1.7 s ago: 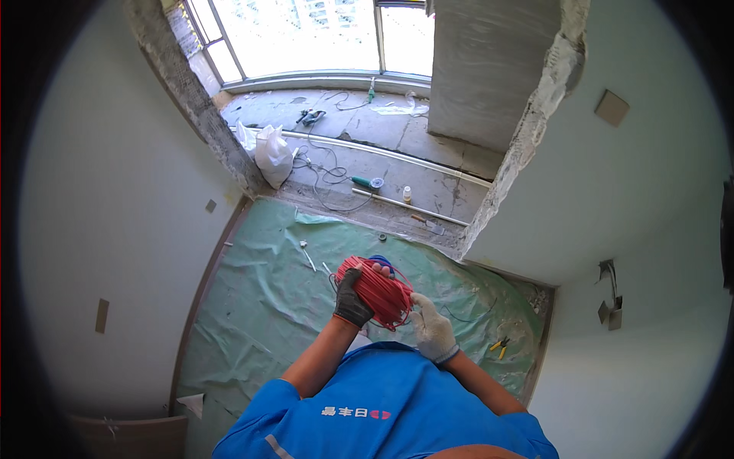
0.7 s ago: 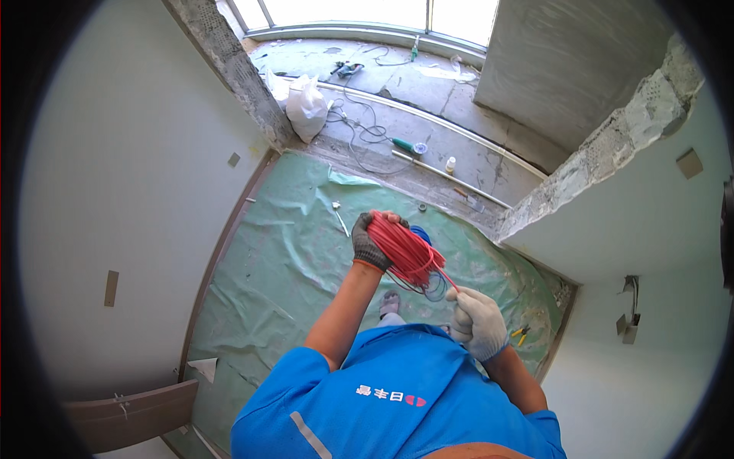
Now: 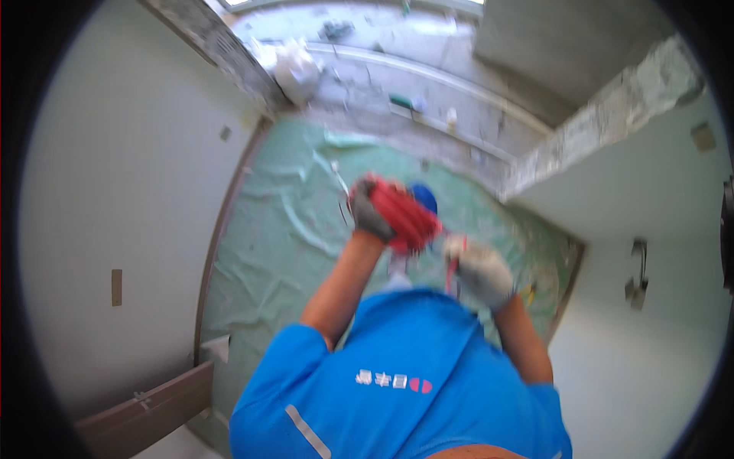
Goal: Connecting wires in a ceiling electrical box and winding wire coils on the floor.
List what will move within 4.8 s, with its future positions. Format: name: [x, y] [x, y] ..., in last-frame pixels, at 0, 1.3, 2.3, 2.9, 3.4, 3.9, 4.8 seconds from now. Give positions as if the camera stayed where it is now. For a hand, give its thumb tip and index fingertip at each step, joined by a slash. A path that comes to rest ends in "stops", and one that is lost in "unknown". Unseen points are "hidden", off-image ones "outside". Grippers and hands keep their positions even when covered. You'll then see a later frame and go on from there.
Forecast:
red wire coil: [404, 216] [394, 211] [379, 209] [369, 207] [379, 207] [398, 202] [400, 215]
left hand: [368, 179]/[380, 183] [356, 181]/[368, 180] [330, 178]/[344, 175] [317, 176]/[330, 170] [329, 164]/[343, 162] [350, 170]/[371, 176] [360, 189]/[385, 194]
right hand: [462, 253]/[453, 253] [455, 254]/[454, 242] [440, 253]/[426, 234] [421, 262]/[408, 253] [433, 172]/[443, 209] [489, 188]/[499, 214] [454, 218]/[464, 242]

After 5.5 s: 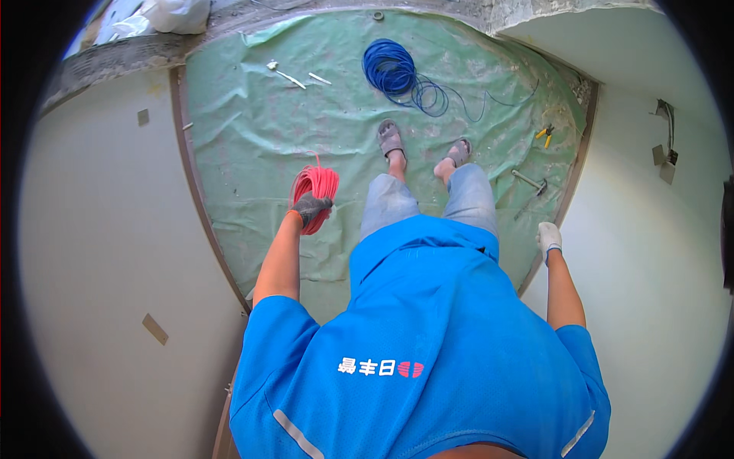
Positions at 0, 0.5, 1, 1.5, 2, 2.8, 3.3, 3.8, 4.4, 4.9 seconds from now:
red wire coil: [314, 195] [293, 191] [288, 157] [306, 141] stops
blue wire coil: [389, 67] [389, 67] [389, 67] [386, 55] [389, 58] [410, 66] [392, 85] [390, 73] [195, 20] [63, 92]
left hand: [334, 200]/[331, 201] [315, 211]/[305, 198] [304, 172]/[295, 162] [333, 69]/[331, 71] [365, 44]/[369, 53] [402, 117]/[401, 95] [371, 83]/[401, 102] [341, 55]/[395, 72] unknown
right hand: [540, 223]/[537, 226] [511, 121]/[510, 124] [430, 102]/[431, 110] [386, 73]/[404, 84] [388, 55]/[381, 63] [409, 95]/[402, 97] [377, 124]/[385, 123] [446, 104]/[445, 93] [396, 43]/[395, 43] [446, 11]/[444, 4]

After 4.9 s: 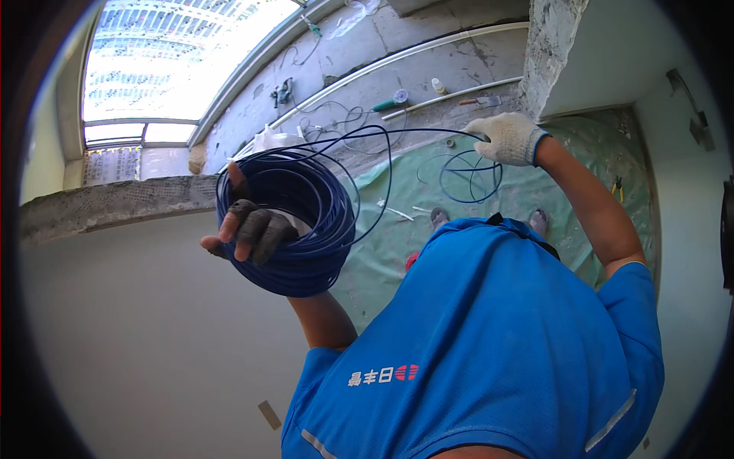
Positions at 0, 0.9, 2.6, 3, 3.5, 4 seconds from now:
blue wire coil: [287, 220] [298, 210] [373, 193] [315, 206] [285, 232] [279, 256]
left hand: [204, 245]/[245, 157] [190, 250]/[207, 156] [298, 208]/[355, 193] [227, 245]/[238, 182] [207, 274]/[204, 205] [246, 232]/[273, 191]
right hand: [481, 149]/[480, 140] [436, 183]/[433, 184] [501, 94]/[500, 90] [559, 168]/[558, 168] [567, 166]/[562, 168] [575, 188]/[583, 184]

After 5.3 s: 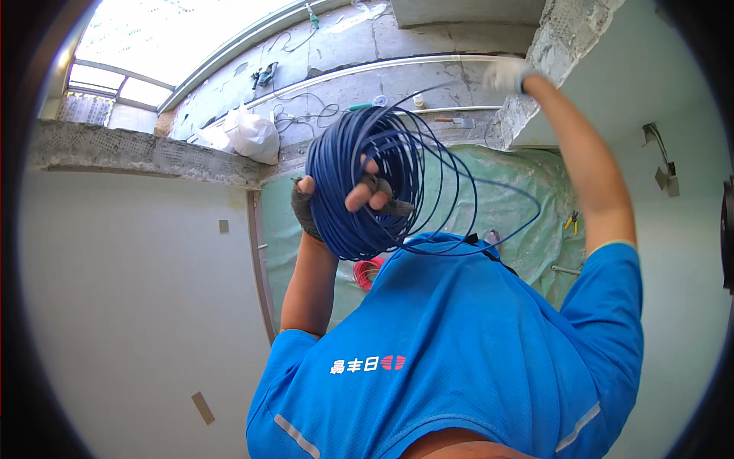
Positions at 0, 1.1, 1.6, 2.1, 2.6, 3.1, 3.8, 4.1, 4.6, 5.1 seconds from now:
blue wire coil: [365, 184] [372, 188] [377, 186] [378, 182] [358, 169] [351, 167] [338, 185] [365, 195] [268, 197] [360, 203]
left hand: [302, 181]/[372, 156] [321, 170]/[383, 127] [334, 175]/[399, 152] [320, 158]/[379, 123] [288, 137]/[338, 92] [297, 138]/[337, 104] [300, 175]/[361, 151] [297, 206]/[402, 166] [182, 220]/[211, 129] [322, 171]/[387, 162]
right hand: [490, 85]/[488, 85] [396, 180]/[384, 175] [398, 160]/[387, 174] [426, 160]/[419, 150] [415, 213]/[412, 156] [386, 232]/[391, 152] [437, 167]/[421, 121] [407, 128]/[379, 105] [465, 169]/[458, 168] [394, 166]/[383, 160]

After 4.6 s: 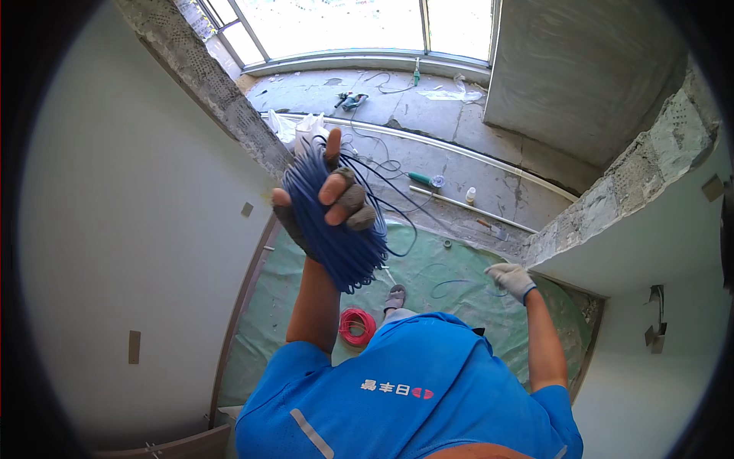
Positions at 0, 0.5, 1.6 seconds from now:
blue wire coil: [335, 216] [415, 264] [415, 257]
left hand: [276, 190]/[350, 136] [403, 224]/[454, 243] [407, 220]/[439, 229]
right hand: [492, 274]/[487, 271] [453, 248]/[447, 239] [439, 245]/[444, 235]

